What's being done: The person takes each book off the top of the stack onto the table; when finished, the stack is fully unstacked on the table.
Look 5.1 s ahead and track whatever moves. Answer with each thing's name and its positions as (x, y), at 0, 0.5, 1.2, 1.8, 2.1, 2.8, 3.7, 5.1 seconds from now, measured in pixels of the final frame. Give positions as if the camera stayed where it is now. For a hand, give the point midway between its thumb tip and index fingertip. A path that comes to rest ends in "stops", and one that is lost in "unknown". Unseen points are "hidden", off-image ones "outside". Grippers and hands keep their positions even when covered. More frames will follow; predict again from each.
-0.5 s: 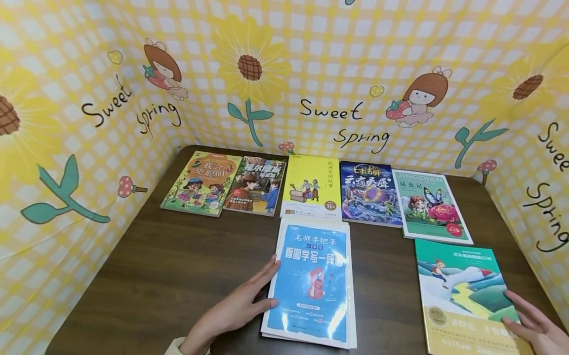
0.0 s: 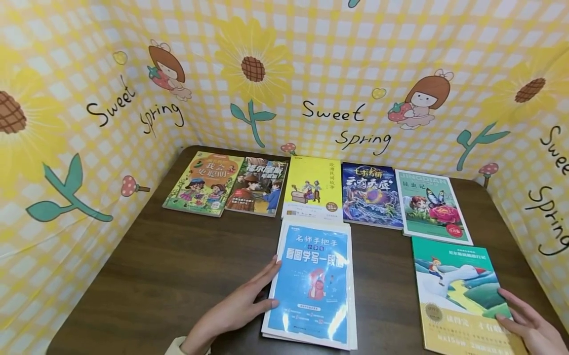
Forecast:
light blue glossy workbook: (310, 283) (310, 283) (310, 283) (310, 283) (312, 283) (329, 290) (392, 289) (390, 275)

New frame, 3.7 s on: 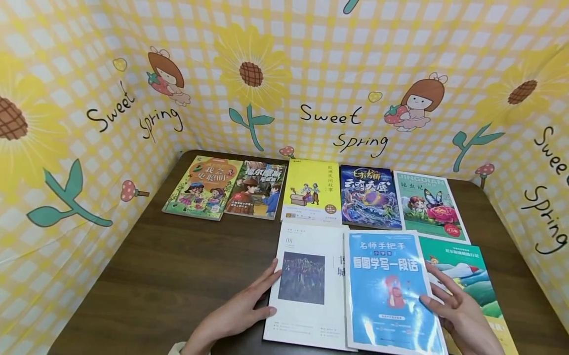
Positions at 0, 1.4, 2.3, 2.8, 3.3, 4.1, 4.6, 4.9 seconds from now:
light blue glossy workbook: (392, 290) (389, 276) (385, 280) stops
right hand: (409, 275) (403, 264) (395, 262) (396, 259) (339, 280) (329, 286) stops

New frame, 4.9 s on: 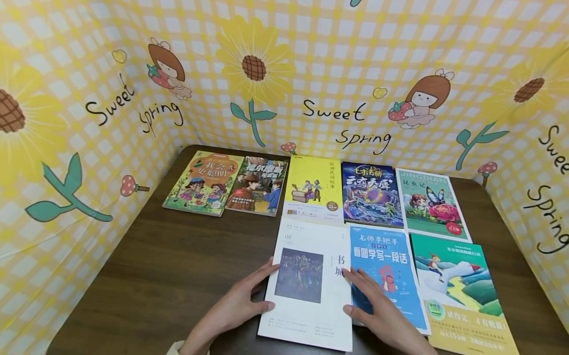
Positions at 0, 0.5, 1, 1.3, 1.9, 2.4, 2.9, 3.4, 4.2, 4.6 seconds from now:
white book with a dark square picture: (309, 280) (311, 280) (295, 272) (281, 267) (220, 252) (228, 264) stops
pale green book with a submarine drawing: hidden hidden (339, 285) (339, 285) (339, 285) (339, 285) (339, 285) (339, 285) (314, 276) (312, 276)
left hand: (269, 280) (271, 266) (256, 261) (241, 256) (182, 241) (191, 252) (206, 260) (241, 277) (268, 276) (272, 274)

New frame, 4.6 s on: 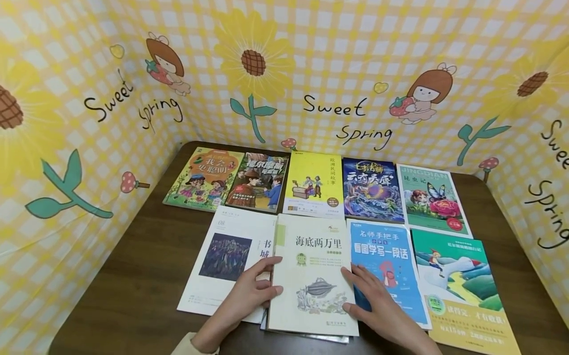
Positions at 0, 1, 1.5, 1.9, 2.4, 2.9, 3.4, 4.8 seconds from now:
pale green book with a submarine drawing: (315, 272) (311, 271) (310, 271) (311, 271) (311, 270) (302, 267) stops
left hand: (273, 270) (268, 261) (269, 258) (268, 258) (267, 260) (260, 256) (258, 255) (278, 292)

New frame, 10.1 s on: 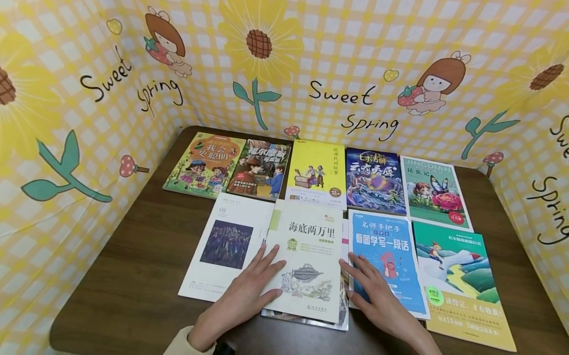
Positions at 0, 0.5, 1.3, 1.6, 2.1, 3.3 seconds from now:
pale green book with a submarine drawing: (302, 259) (302, 259) (302, 259) (301, 259) (292, 254) (157, 242)
left hand: (275, 274) (275, 274) (271, 272) (262, 253) (248, 240) (111, 227)

